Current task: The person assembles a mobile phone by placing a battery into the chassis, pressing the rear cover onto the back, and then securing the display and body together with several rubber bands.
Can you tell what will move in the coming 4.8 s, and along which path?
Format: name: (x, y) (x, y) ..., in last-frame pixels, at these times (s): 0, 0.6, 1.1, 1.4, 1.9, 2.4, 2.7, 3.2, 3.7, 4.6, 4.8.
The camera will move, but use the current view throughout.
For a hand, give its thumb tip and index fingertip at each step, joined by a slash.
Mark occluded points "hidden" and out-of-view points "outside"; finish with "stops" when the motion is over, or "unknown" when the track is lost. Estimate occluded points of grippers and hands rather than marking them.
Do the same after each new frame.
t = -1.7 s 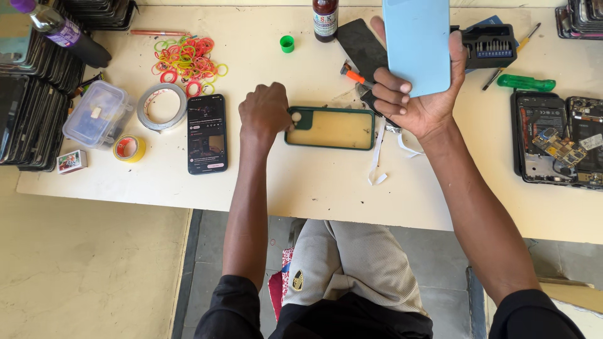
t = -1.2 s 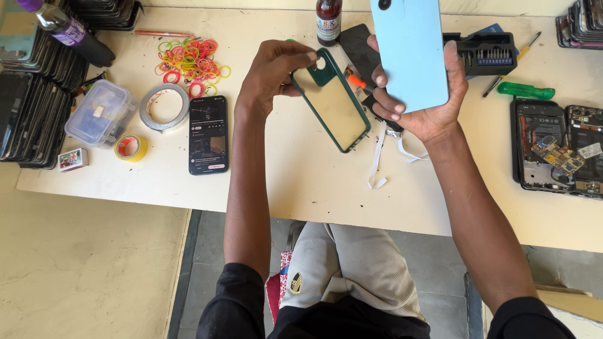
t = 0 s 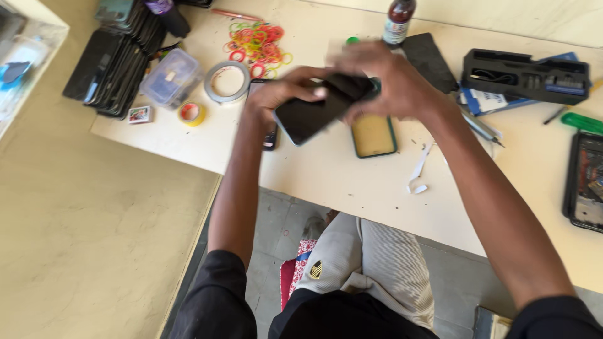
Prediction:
light blue smartphone: (323, 105) (249, 75) (392, 82) (389, 96) (384, 103) (385, 100) (411, 138) (393, 113) (409, 101) (411, 105) (407, 109)
yellow-green rubber band: hidden hidden hidden (463, 83) (433, 70) (418, 72) (436, 124) (424, 86) (434, 82) (436, 70) (431, 75)
left hand: (322, 92)/(339, 80) (254, 44)/(268, 53) (394, 42)/(425, 49) (412, 64)/(428, 64) (421, 91)/(413, 90) (413, 69)/(407, 84) (453, 124)/(438, 139) (427, 90)/(419, 99) (429, 74)/(433, 76) (446, 76)/(448, 48) (411, 54)/(455, 45)
right hand: (347, 120)/(330, 64) (299, 53)/(301, 53) (435, 57)/(427, 62) (549, 52)/(557, 56) (456, 88)/(444, 79) (445, 108)/(437, 120) (437, 104)/(436, 111) (457, 108)/(441, 119) (547, 58)/(479, 97) (473, 59)/(476, 41) (466, 82)/(468, 60)

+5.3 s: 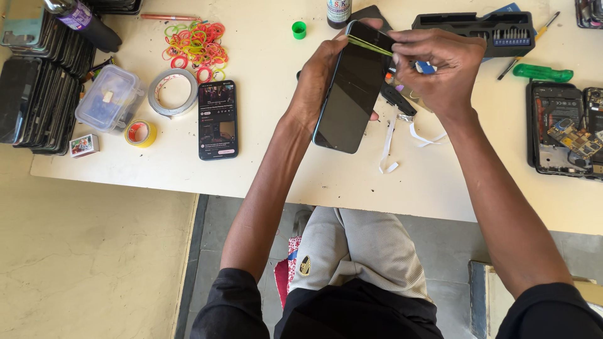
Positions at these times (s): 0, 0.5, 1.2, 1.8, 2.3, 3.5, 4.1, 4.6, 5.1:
light blue smartphone: (353, 87) (260, 69) (148, 91) (171, 105) (284, 38) (167, 124) (257, 77) (342, 93) (330, 106)
yellow-green rubber band: (370, 45) (254, 24) (139, 51) (171, 66) hidden (173, 167) (265, 123) (314, 128) (291, 146)
pink rubber band: hidden hidden hidden hidden hidden (218, 27) (289, 28) (376, 45) (373, 78)
left hand: (341, 39)/(374, 20) (225, 21)/(263, 23) (91, 49)/(145, 57) (138, 49)/(175, 54) (222, 29)/(259, 5) (149, 84)/(191, 92) (238, 36)/(271, 26) (369, 63)/(371, 59) (354, 62)/(367, 95)
right hand: (398, 55)/(398, 48) (321, 39)/(305, 35) (230, 70)/(224, 75) (234, 74)/(227, 78) (323, 58)/(305, 39) (222, 26)/(221, 22) (293, 24)/(290, 27) (393, 35)/(373, 36) (367, 64)/(377, 76)

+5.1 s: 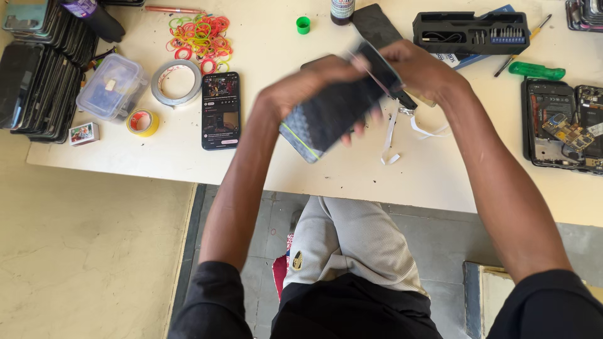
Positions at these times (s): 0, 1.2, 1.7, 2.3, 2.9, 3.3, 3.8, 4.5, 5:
light blue smartphone: (339, 104) (356, 67) (366, 60) (344, 90) (341, 91) (337, 93) (226, 74) (207, 54) (342, 48)
yellow-green rubber band: (300, 141) hidden hidden (321, 140) (323, 137) (321, 137) (250, 97) (225, 94) (328, 98)
pink rubber band: (377, 81) hidden (372, 57) (368, 58) (359, 52) (356, 49) (193, 39) (281, 14) outside
yellow-green rubber band: hidden hidden hidden hidden hidden hidden hidden (248, 36) (388, 37)
left hand: (366, 60)/(375, 95) (369, 71)/(374, 46) (365, 74)/(349, 47) (353, 46)/(374, 22) (336, 37)/(363, 33) (330, 33)/(357, 37) (206, 49)/(224, 39) (199, 30)/(219, 32) (336, 21)/(361, 33)
right hand: (372, 67)/(381, 79) outside/(393, 30) (368, 55)/(370, 43) (386, 46)/(384, 33) (384, 63)/(386, 55) (380, 60)/(380, 54) (269, 42)/(265, 36) (247, 25)/(247, 29) (409, 32)/(406, 35)

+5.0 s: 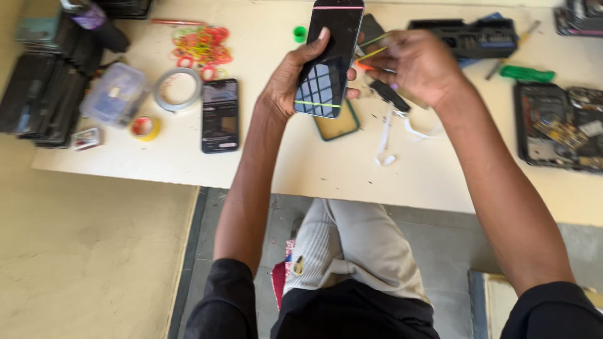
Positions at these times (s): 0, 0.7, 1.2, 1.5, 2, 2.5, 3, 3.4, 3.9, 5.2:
light blue smartphone: (329, 57) (355, 75) (352, 87) (342, 119) (320, 78) (336, 58) (361, 47) (340, 41) (339, 68) (356, 58)
yellow-green rubber band: (318, 104) (329, 120) (312, 135) (306, 140) (296, 122) (327, 115) (325, 115) (324, 115) (323, 116) (369, 100)
pink rubber band: (337, 8) (379, 29) (386, 44) (382, 97) (358, 34) hidden hidden hidden (354, 24) (347, 25)
yellow-green rubber band: (373, 47) (386, 59) (365, 77) (361, 108) (351, 65) (350, 53) (345, 47) (340, 41) (345, 52) (356, 53)
left hand: (322, 32)/(347, 43) (362, 53)/(368, 66) (350, 58)/(370, 83) (370, 110)/(356, 119) (323, 46)/(337, 67) (356, 65)/(358, 57) (340, 52)/(345, 30) (332, 53)/(330, 26) (316, 36)/(363, 50) (279, 25)/(344, 38)
right hand: (392, 42)/(390, 44) (421, 84)/(419, 88) (391, 84)/(399, 94) (368, 73)/(364, 73) (387, 60)/(378, 82) outside/(412, 46) (370, 53)/(376, 33) (328, 83)/(347, 62) (372, 56)/(380, 18) (366, 70)/(363, 58)

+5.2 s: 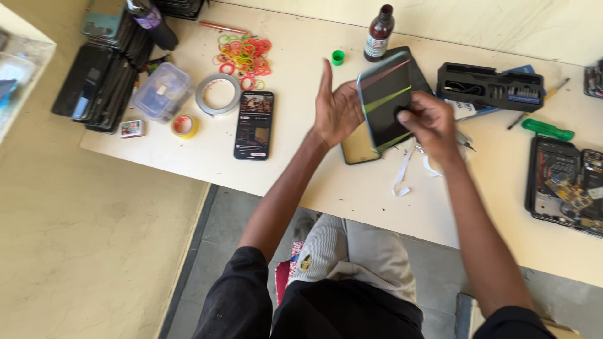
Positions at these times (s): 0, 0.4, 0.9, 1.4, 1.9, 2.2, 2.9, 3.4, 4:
light blue smartphone: (388, 102) (338, 121) (257, 116) (280, 81) (384, 97) (395, 113) (383, 146) (374, 92) (408, 94)
yellow-green rubber band: (394, 140) (369, 96) (272, 85) (275, 44) (402, 62) (408, 88) (419, 139) (402, 59) (420, 85)
pink rubber band: (384, 73) (306, 153) (244, 156) (287, 126) (361, 141) (358, 144) (342, 153) (342, 132) hidden
yellow-green rubber band: (388, 98) (332, 143) (253, 136) (285, 103) (372, 119) (380, 136) (365, 153) (361, 113) hidden
pink rubber band: hidden hidden hidden hidden (433, 89) (421, 103) (395, 133) (395, 92) hidden
left hand: (324, 64)/(379, 82) (339, 132)/(357, 128) (261, 107)/(274, 99) (272, 56)/(294, 65) (391, 80)/(400, 89) (414, 125)/(408, 121) (403, 151)/(386, 151) (386, 76)/(376, 81) (403, 110)/(413, 92)
right hand: (395, 115)/(394, 102) (346, 65)/(347, 63) (248, 72)/(249, 68) (302, 52)/(299, 52) (461, 84)/(450, 83) (448, 108)/(423, 98) (408, 124)/(395, 125) (431, 107)/(419, 124) (508, 33)/(455, 79)

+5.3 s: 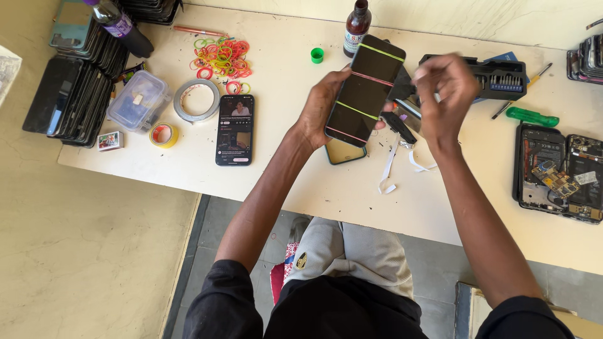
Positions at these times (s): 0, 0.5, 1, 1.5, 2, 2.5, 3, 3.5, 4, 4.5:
light blue smartphone: (365, 90) (360, 91) (267, 71) (185, 84) (214, 83) (229, 88) (300, 82) (320, 79) (347, 90) (330, 77)
yellow-green rubber band: (382, 52) (375, 52) (258, 32) (167, 49) (200, 51) (244, 48) (292, 44) (311, 38) (351, 53) (326, 39)
pink rubber band: (346, 136) (341, 136) (277, 113) (206, 122) (228, 118) (240, 117) (303, 117) (325, 117) (337, 138) (338, 125)
yellow-green rubber band: (357, 110) (352, 111) (271, 89) (194, 100) (221, 98) (237, 98) (305, 96) (329, 92) (346, 115) (332, 102)
pink rubber band: (371, 78) (365, 78) (263, 57) (182, 71) (216, 71) hidden hidden hidden (352, 81) (334, 66)
pink rubber band: hidden hidden hidden hidden (248, 56) (233, 48) (318, 49) (346, 62) (347, 66) (348, 70)
left hand: (348, 67)/(379, 69) (340, 66)/(375, 79) (236, 43)/(274, 42) (156, 49)/(193, 58) (207, 60)/(205, 55) (235, 51)/(226, 41) (317, 57)/(319, 57) (332, 62)/(324, 63) (357, 66)/(347, 50) (320, 51)/(323, 42)
right hand: (416, 68)/(417, 70) (387, 91)/(389, 87) (311, 67)/(307, 58) (248, 62)/(246, 60) (248, 54)/(245, 50) (240, 47)/(240, 44) (320, 54)/(321, 39) (364, 68)/(358, 66) (388, 45)/(384, 35) (344, 105)/(344, 98)

